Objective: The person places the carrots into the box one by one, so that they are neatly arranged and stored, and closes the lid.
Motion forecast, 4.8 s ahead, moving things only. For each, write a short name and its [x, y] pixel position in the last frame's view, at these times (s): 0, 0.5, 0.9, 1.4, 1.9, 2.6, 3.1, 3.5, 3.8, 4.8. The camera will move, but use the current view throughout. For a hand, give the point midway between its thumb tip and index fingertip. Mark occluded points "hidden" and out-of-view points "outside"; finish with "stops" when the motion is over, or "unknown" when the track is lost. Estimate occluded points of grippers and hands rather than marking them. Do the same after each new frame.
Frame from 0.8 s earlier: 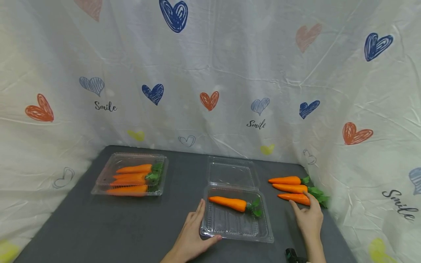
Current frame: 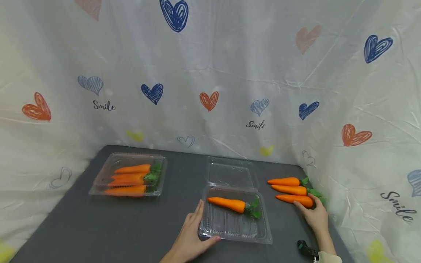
orange carrot with green leaves: [299, 200] [299, 202] [297, 199] [255, 201] [231, 212] [232, 216] stops
right hand: [301, 196] [302, 203] [300, 202] [257, 202] [234, 213] [237, 216] [250, 203] [288, 191] [301, 193] [297, 197]

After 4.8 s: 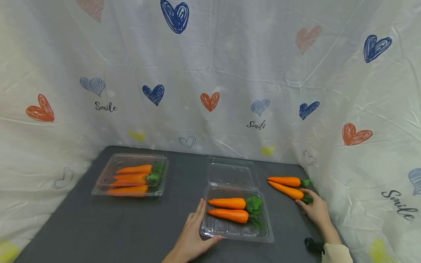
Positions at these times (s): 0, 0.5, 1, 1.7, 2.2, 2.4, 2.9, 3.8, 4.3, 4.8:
orange carrot with green leaves: [291, 192] [291, 192] [245, 214] [235, 225] stops
orange carrot with green leaves: [289, 181] [289, 181] [289, 181] [289, 181] [289, 181] [289, 181] [288, 181] [270, 184] [233, 212] [233, 207]
right hand: [298, 196] [295, 198] [252, 216] [242, 226] [271, 198] [289, 184] [294, 178] [271, 187] [237, 212] [237, 209]

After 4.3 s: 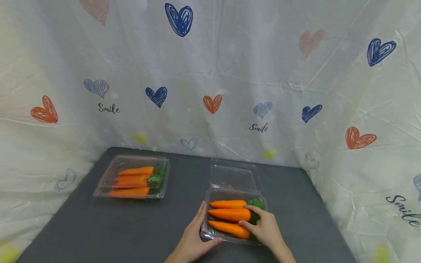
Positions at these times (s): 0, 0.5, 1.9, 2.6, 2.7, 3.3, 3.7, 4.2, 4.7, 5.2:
clear plastic clamshell box: [236, 210] [235, 207] [236, 207] [234, 209] [235, 209] [238, 215] [236, 217] [237, 219] [239, 219] [238, 215]
left hand: [212, 218] [213, 218] [206, 190] [205, 190] [206, 190] [203, 192] [205, 199] [205, 220] [206, 235] [207, 232]
right hand: [239, 215] [239, 212] [262, 192] [261, 194] [262, 194] [263, 198] [266, 209] [269, 226] [271, 231] [270, 229]

